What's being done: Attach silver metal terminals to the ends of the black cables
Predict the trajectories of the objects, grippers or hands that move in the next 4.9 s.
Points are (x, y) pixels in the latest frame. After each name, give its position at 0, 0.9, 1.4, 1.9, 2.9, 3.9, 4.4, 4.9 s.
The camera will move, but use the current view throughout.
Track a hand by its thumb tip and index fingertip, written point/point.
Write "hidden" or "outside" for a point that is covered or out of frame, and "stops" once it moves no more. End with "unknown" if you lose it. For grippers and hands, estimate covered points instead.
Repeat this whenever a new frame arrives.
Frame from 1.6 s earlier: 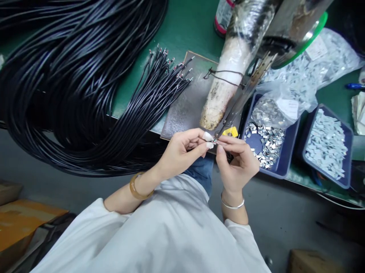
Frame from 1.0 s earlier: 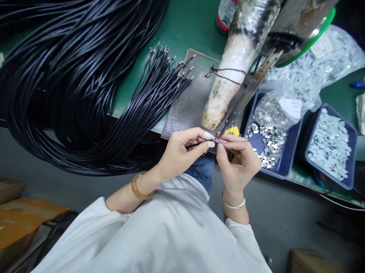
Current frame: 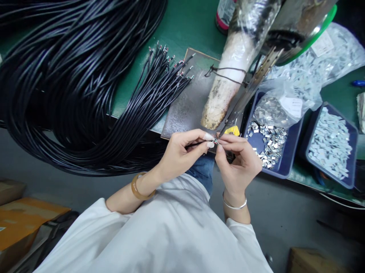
black cable: (195, 143) (196, 143) (196, 146) (195, 145) (198, 140) (197, 141) (197, 144) (200, 150)
silver metal terminal: (217, 141) (218, 139) (219, 141) (220, 138) (221, 137) (220, 138) (218, 141) (220, 149)
left hand: (214, 144)/(213, 144) (215, 143)/(218, 143) (217, 146)/(218, 144) (214, 143)/(218, 142) (212, 141)/(215, 143) (213, 141)/(216, 143) (211, 145)/(214, 147) (210, 153)/(214, 151)

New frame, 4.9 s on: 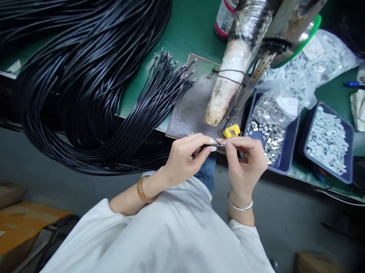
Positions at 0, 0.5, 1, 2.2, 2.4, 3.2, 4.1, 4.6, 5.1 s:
black cable: (203, 146) (197, 153) (200, 144) (191, 136) (186, 96) (175, 99) hidden hidden hidden
black cable: hidden hidden hidden hidden hidden (215, 241) (203, 148) (203, 148) (205, 156)
silver metal terminal: (222, 144) (217, 145) (222, 140) (200, 93) (197, 87) (188, 86) hidden hidden hidden
left hand: (213, 148)/(216, 147) (210, 153)/(221, 149) (217, 143)/(218, 144) (203, 137)/(203, 134) (179, 108)/(181, 105) (215, 240)/(217, 262) (226, 154)/(224, 152) (224, 155)/(219, 156) (220, 157)/(219, 158)
right hand: (225, 143)/(227, 144) (216, 152)/(215, 155) (235, 148)/(240, 146) unknown

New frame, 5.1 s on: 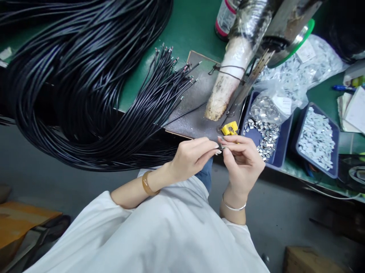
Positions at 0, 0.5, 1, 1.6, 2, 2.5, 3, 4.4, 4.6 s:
black cable: (205, 151) (199, 138) (199, 137) (202, 134) (202, 133) (202, 135) (202, 132) (202, 140) (202, 139)
silver metal terminal: (221, 147) (217, 138) (219, 136) (221, 133) (221, 132) (220, 133) (220, 130) (222, 136) (222, 134)
left hand: (219, 152)/(218, 153) (218, 141)/(215, 141) (218, 137)/(217, 142) (219, 135)/(218, 137) (218, 133)/(218, 136) (218, 135)/(218, 137) (220, 132)/(217, 136) (215, 140)/(214, 143) (216, 138)/(216, 141)
right hand: (222, 149)/(223, 148) (236, 146)/(237, 144) (225, 144)/(228, 145) (223, 140)/(225, 141) (222, 139)/(225, 140) (222, 140)/(225, 141) (221, 137)/(223, 138) (222, 144)/(225, 143) (223, 139)/(224, 138)

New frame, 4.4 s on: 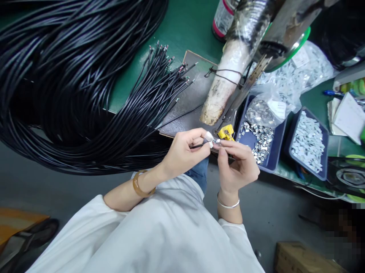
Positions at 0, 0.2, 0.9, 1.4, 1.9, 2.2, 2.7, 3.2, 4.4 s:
black cable: (197, 145) (198, 143) (197, 145) (179, 119) hidden hidden hidden hidden hidden
black cable: hidden hidden hidden hidden (194, 163) (199, 154) (196, 148) (201, 155) (195, 146)
silver metal terminal: hidden hidden hidden hidden hidden (259, 140) (218, 147) (221, 155) (215, 147)
left hand: (210, 144)/(209, 148) (212, 142)/(212, 146) (211, 144)/(215, 144) (187, 126)/(187, 122) (195, 159)/(195, 154) (217, 161)/(216, 159) (218, 156)/(213, 154) (219, 159)/(217, 158) (214, 150)/(210, 151)
right hand: (218, 149)/(220, 149) (218, 144)/(219, 143) (222, 149)/(225, 151) (257, 140)/(261, 143) (246, 136)/(249, 137) (257, 140)/(259, 145) (220, 149)/(218, 149) (221, 153)/(218, 154) (220, 152)/(222, 152)

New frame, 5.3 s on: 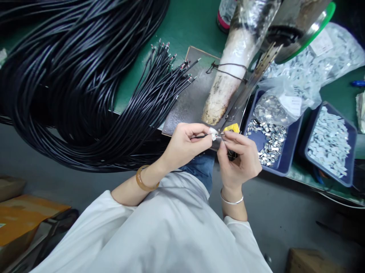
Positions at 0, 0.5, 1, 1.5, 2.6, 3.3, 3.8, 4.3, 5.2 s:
black cable: (199, 136) (198, 137) (199, 138) (198, 135) (196, 151) (199, 139) (198, 139) (199, 166) hidden
silver metal terminal: (220, 136) (219, 136) (220, 137) (219, 133) (218, 146) (221, 136) (220, 137) (214, 170) hidden
left hand: (215, 136)/(217, 140) (217, 138)/(218, 141) (214, 140)/(216, 145) (216, 135)/(218, 138) (213, 152)/(220, 152) (215, 139)/(217, 143) (216, 138)/(219, 141) (210, 170)/(211, 169) (128, 94)/(129, 94)
right hand: (220, 144)/(222, 144) (219, 143)/(221, 144) (219, 146)/(223, 147) (219, 140)/(221, 141) (221, 148)/(221, 150) (221, 144)/(223, 146) (220, 146)/(223, 151) (263, 163)/(261, 163) (261, 130)/(264, 134)

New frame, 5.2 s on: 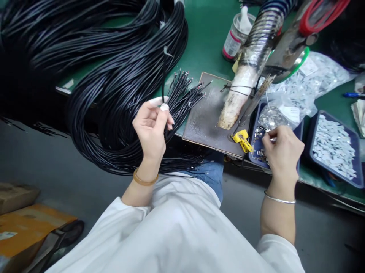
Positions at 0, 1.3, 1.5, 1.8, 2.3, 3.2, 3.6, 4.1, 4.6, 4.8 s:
black cable: (163, 91) (219, 151) (228, 152) (217, 150) (213, 143) (217, 139) (217, 140) (215, 138) (215, 138) (214, 142)
silver metal terminal: hidden (236, 148) (236, 149) (234, 147) (231, 142) (233, 137) stops
left hand: (172, 107)/(170, 107) (234, 151)/(232, 155) (232, 154)/(231, 154) (236, 150)/(228, 159) (231, 144)/(231, 146) (231, 139)/(233, 140) (231, 139)/(232, 142) (231, 139)/(231, 142) (229, 139)/(229, 142) (229, 142)/(233, 144)
right hand: (267, 135)/(271, 138) (238, 151)/(237, 149) (237, 151)/(236, 151) (235, 148)/(234, 149) (239, 150)/(241, 148) (233, 144)/(235, 143) (233, 143)/(235, 142) (232, 145)/(233, 142) (230, 145)/(232, 143) (242, 147)/(246, 145)

